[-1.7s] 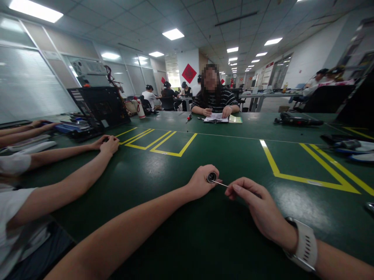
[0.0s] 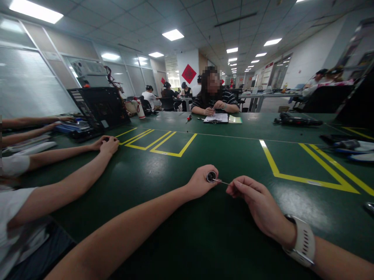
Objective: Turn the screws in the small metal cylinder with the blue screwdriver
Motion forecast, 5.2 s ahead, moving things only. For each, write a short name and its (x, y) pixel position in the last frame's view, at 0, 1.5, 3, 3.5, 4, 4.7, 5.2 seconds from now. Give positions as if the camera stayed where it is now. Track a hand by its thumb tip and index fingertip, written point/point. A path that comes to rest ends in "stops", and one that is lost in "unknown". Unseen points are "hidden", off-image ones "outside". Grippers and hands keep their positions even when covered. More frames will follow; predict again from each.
left hand: (221, 182)/(216, 180) (220, 181)/(216, 179) (220, 185)/(217, 183) (224, 186)/(217, 182) (227, 189)/(220, 185) (225, 187)/(218, 184) (225, 186)/(218, 184)

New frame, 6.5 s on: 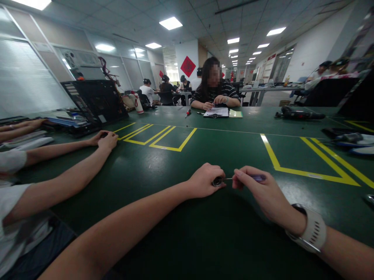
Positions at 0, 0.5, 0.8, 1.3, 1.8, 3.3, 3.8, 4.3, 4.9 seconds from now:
small metal cylinder: (217, 181) (217, 183) (218, 183) (217, 180) (217, 181) (215, 176) stops
left hand: (225, 187)/(222, 184) (226, 188)/(222, 185) (227, 189)/(223, 185) (227, 188)/(222, 182) (227, 188)/(222, 182) (228, 183)/(219, 179) (225, 180)/(218, 178) stops
right hand: (235, 172)/(234, 185) (235, 169)/(235, 184) (237, 168)/(237, 181) (238, 165)/(239, 177) (238, 165)/(238, 177) (235, 181)/(232, 188) (237, 172)/(232, 178) (235, 174)/(230, 178) (234, 175)/(229, 180)

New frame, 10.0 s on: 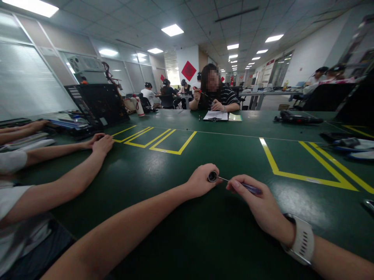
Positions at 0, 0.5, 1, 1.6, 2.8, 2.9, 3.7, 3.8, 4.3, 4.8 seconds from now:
right hand: (233, 182)/(228, 189) (229, 185)/(227, 192) (234, 176)/(229, 180) (236, 176)/(231, 181) (233, 177)/(228, 182) (228, 184)/(223, 187) (236, 173)/(231, 176) (235, 175)/(230, 178) (232, 185)/(229, 189) (229, 188)/(224, 190)

